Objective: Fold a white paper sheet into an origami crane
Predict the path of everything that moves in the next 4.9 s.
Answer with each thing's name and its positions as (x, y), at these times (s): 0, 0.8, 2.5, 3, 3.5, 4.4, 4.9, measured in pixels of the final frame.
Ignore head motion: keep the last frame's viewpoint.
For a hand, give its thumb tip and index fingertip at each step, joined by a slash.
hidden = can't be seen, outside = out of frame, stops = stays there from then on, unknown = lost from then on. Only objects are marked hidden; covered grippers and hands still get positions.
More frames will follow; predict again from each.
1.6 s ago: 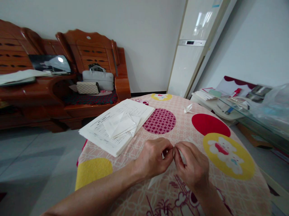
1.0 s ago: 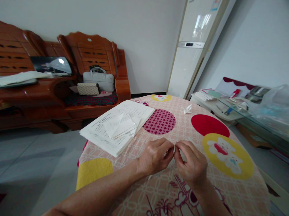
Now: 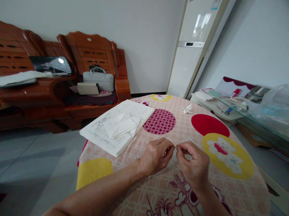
white folded paper sheet: (166, 154) (167, 152) (163, 146) (163, 148) (160, 146) (162, 150) (161, 151)
left hand: (172, 148)/(173, 151) (165, 136)/(161, 140) (163, 137)/(160, 138) (161, 135)/(159, 138) (157, 130)/(159, 137) (160, 135)/(161, 143) (160, 135)/(163, 143)

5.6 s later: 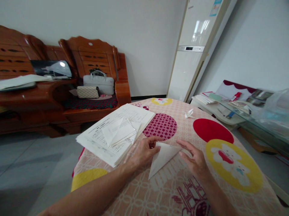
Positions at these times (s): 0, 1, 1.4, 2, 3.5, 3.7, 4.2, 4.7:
white folded paper sheet: (163, 156) (168, 160) (166, 161) (170, 157) (170, 157) (170, 157) (171, 157) (173, 158)
left hand: (163, 148)/(164, 141) (153, 153)/(163, 143) (160, 178)/(173, 161) (164, 162)/(162, 167) (162, 152)/(162, 150) (162, 152)/(162, 151) (164, 153)/(170, 153) (170, 160)/(173, 155)
right hand: (180, 153)/(177, 142) (187, 164)/(177, 161) (176, 164)/(172, 165) (180, 167)/(184, 175) (179, 159)/(175, 154) stops

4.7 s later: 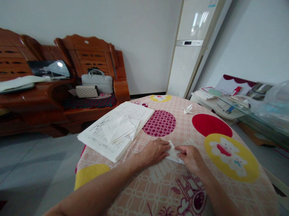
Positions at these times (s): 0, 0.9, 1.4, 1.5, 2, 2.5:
white folded paper sheet: (173, 153) (170, 149) (174, 154) (175, 155) (170, 149) (167, 150)
left hand: (169, 155)/(172, 150) (168, 157)/(171, 150) (168, 157)/(172, 148) (167, 157)/(172, 148) (167, 158)/(172, 149) (155, 154)/(165, 144)
right hand: (179, 154)/(175, 149) (173, 158)/(172, 159) (188, 166)/(186, 165) (192, 167)/(191, 166) (172, 159)/(172, 159) (173, 160)/(173, 160)

